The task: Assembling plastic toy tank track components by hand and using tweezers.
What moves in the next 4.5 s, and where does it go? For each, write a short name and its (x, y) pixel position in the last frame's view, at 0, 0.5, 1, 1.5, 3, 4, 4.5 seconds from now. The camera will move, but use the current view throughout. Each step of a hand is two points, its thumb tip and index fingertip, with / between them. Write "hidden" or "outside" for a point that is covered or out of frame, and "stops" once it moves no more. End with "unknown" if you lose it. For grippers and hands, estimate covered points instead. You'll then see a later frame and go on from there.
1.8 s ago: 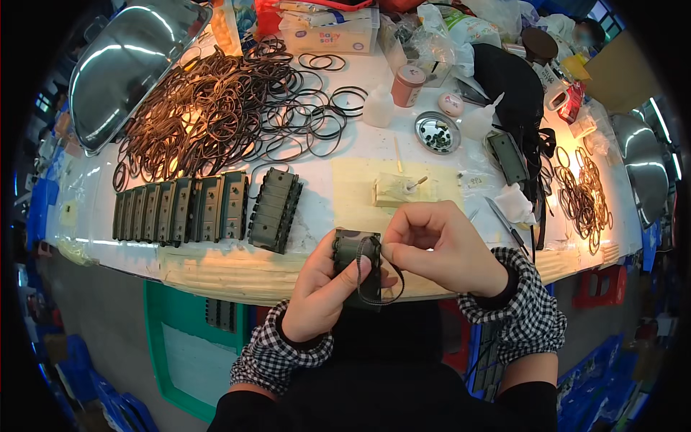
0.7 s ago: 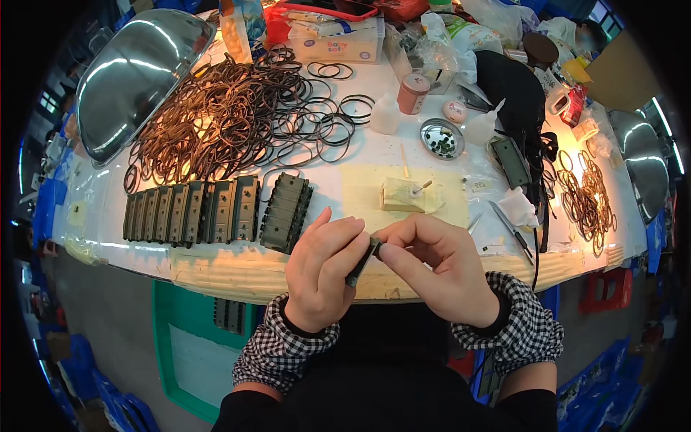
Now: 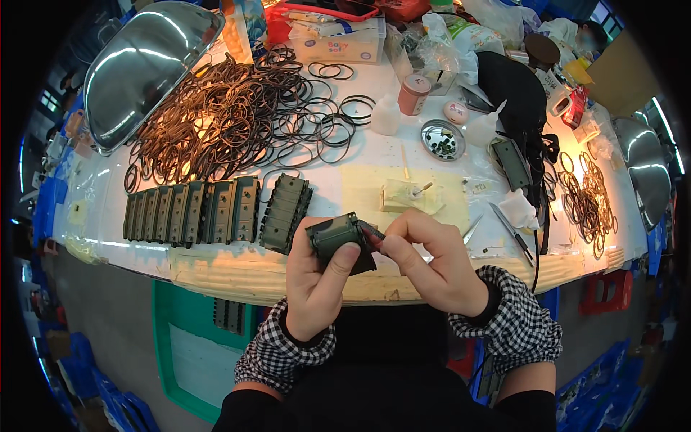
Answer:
dark green toy tank hull: (340, 243) (360, 258) (368, 257) (354, 248) (373, 260) (353, 248) (360, 250)
black rubber track loop: (369, 234) (376, 250) (379, 244) (359, 255) hidden (353, 251) (362, 250)
left hand: (353, 250)/(347, 225) (360, 251)/(367, 230) (351, 253)/(365, 229) (340, 241)/(349, 218) (350, 252)/(372, 225) (343, 244)/(358, 217) (344, 243)/(359, 216)
right hand: (385, 247)/(391, 253) (383, 249)/(382, 248) (392, 249)/(394, 249) (387, 238)/(383, 217) (395, 240)/(398, 248) (383, 246)/(376, 222) (391, 252)/(376, 227)

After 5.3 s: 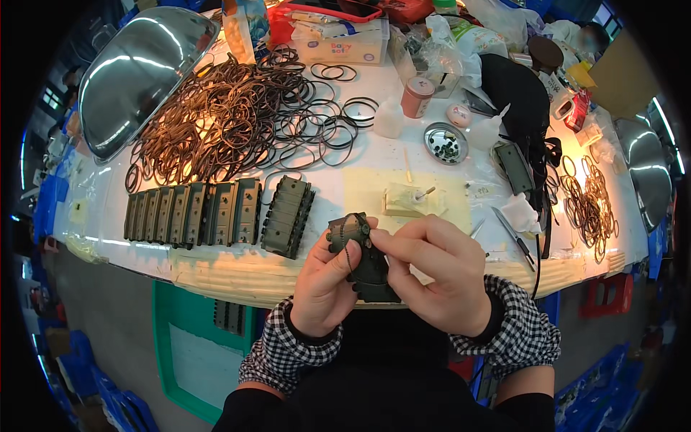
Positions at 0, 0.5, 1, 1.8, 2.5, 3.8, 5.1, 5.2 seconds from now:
dark green toy tank hull: (363, 257) (361, 258) (352, 257) (344, 255) (338, 265) (338, 254) (337, 244) (342, 245)
black rubber track loop: (365, 254) (362, 255) (373, 259) (364, 253) (356, 264) (343, 255) (343, 244) (347, 246)
left hand: (348, 245)/(366, 220) (344, 251)/(363, 225) (370, 256)/(370, 232) (346, 260)/(360, 235) (347, 262)/(358, 252) (302, 222)/(326, 224) (300, 209)/(319, 204) (302, 208)/(320, 203)
right hand: (395, 262)/(379, 236) (391, 264)/(377, 239) (377, 270)/(381, 264) (369, 280)/(385, 279) (365, 293)/(375, 288) (376, 297)/(376, 288) (387, 289)/(386, 280) (383, 290)/(383, 284)

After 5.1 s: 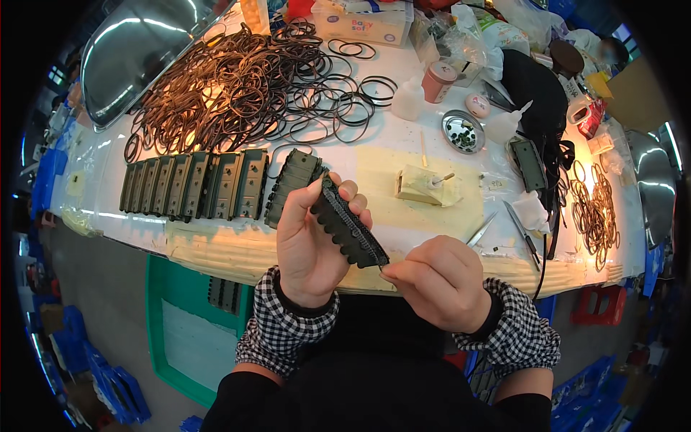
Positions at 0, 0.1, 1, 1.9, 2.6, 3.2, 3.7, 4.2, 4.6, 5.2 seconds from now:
dark green toy tank hull: (349, 224) (354, 225) (349, 223) (354, 229) (354, 232) (344, 232) (350, 241) (348, 234) (361, 248) (348, 236)
black rubber track loop: (355, 225) (359, 226) (354, 222) (373, 222) (374, 228) (365, 231) (374, 234) (371, 228) (371, 247) (359, 236)
left hand: (311, 183)/(332, 180) (313, 183)/(333, 179) (314, 183)/(338, 181) (353, 216)/(363, 200) (355, 223)/(367, 209) (361, 237)/(361, 220) (372, 247)/(371, 227) (367, 241)/(372, 223) (328, 224)/(350, 221) (321, 226)/(345, 219)
right hand: (396, 275)/(398, 266) (392, 276)/(395, 270) (384, 270)/(388, 255) (381, 244)/(388, 238) (382, 248)/(393, 243) (380, 247)/(386, 239) (386, 245)/(391, 239) (384, 245)/(393, 239) (404, 220)/(403, 216) (378, 247)/(385, 235)

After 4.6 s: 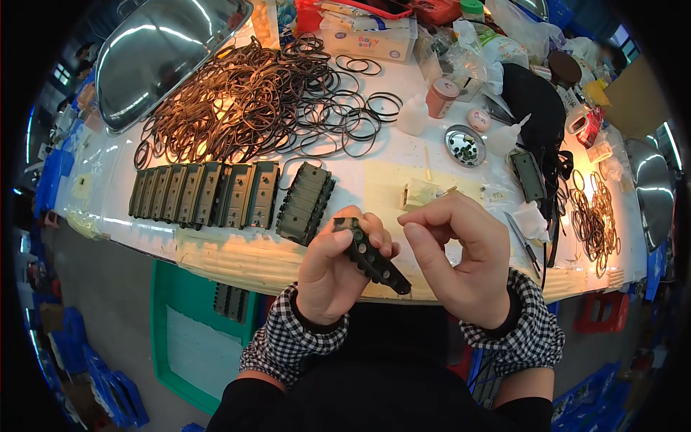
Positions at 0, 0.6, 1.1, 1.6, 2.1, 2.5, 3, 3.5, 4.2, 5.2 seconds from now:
dark green toy tank hull: (369, 256) (358, 245) (355, 244) (355, 241) (361, 248) (361, 248) (364, 247) (364, 249) (356, 255) (398, 265)
black rubber track loop: (379, 255) (368, 245) (369, 246) (370, 242) (372, 248) (373, 248) (372, 245) (371, 244) (364, 255) (404, 265)
left hand: (339, 233)/(359, 230) (333, 235)/(355, 229) (355, 248)/(361, 234) (356, 242)/(363, 228) (347, 247)/(363, 235) (353, 247)/(370, 236) (348, 235)/(370, 231) (346, 239)/(371, 235) (340, 240)/(362, 233) (382, 232)/(392, 238)
right hand: (411, 229)/(410, 226) (386, 255)/(392, 244) (392, 253)/(395, 245) (393, 257)/(403, 252) (387, 259)/(399, 255) (393, 251)/(397, 248) (387, 268)/(389, 255) (387, 263)/(398, 255) (378, 262)/(377, 236) (465, 194)/(471, 183)

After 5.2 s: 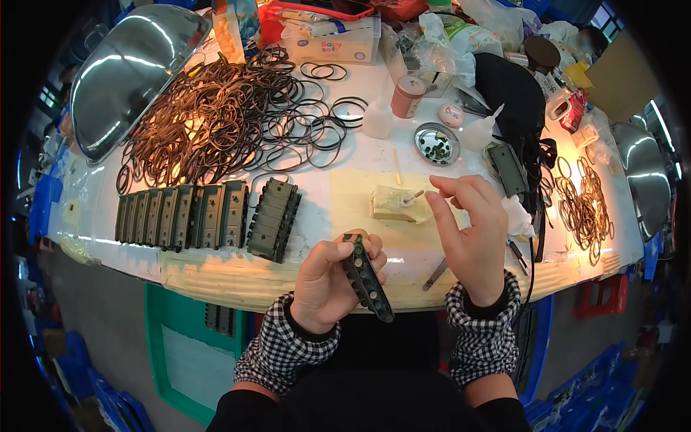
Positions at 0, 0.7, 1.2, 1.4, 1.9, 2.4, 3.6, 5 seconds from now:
dark green toy tank hull: (366, 278) (367, 267) (366, 266) (368, 269) (370, 272) (369, 273) (370, 274) (341, 253)
black rubber track loop: (373, 278) (373, 267) (374, 266) (375, 269) (377, 273) (376, 274) (377, 275) (354, 255)
thin glue applicator needle: (415, 197) (413, 195) (412, 199) (424, 207) (390, 231) (397, 226) (389, 235) (406, 192)
left hand: (347, 245)/(359, 250) (342, 235)/(364, 243) (348, 233)/(359, 241) (351, 238)/(362, 245) (348, 242)/(374, 237) (347, 245)/(369, 246) (349, 245)/(371, 242) (343, 257)/(346, 239)
right hand: (435, 198)/(440, 185) (424, 196)/(431, 192) (429, 197)/(435, 191) (444, 203)/(449, 197) (418, 213)/(405, 218) (430, 205)/(422, 206) (418, 220)/(408, 220) (374, 264)/(372, 253)

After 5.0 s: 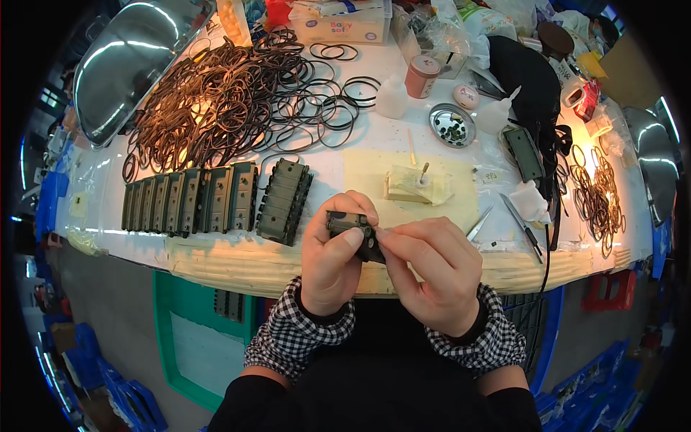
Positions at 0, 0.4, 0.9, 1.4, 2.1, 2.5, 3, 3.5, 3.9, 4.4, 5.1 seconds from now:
dark green toy tank hull: (355, 235) (352, 240) (361, 236) (360, 237) (359, 223) (369, 232) (372, 234) (369, 234) (360, 233) (351, 224) (344, 221)
black rubber track loop: (369, 238) (376, 234) (384, 232) (383, 233) (379, 220) (394, 227) (396, 230) (388, 234) (380, 231) (369, 219) (362, 211)
thin glue applicator needle: (423, 172) (423, 172) (423, 172) (423, 172) (421, 173) (426, 208) (413, 216) (428, 174) (424, 177) stops
left hand: (357, 239)/(361, 221) (375, 250)/(368, 229) (380, 244)/(374, 227) (378, 246)/(374, 231) (367, 228)/(366, 209) (383, 239)/(384, 219) (386, 241)/(387, 220) (367, 219)/(378, 199) (362, 221)/(369, 200) (344, 203)/(354, 184) (337, 207)/(343, 182)
right hand: (389, 247)/(388, 235) (391, 250)/(391, 235) (398, 242)/(394, 235) (399, 242)/(394, 237) (430, 177)/(435, 168) (439, 193)/(439, 187) (429, 198)/(425, 195) (438, 166)/(444, 165) (432, 175)/(438, 171) (425, 202)/(434, 188) (378, 248)/(390, 248)

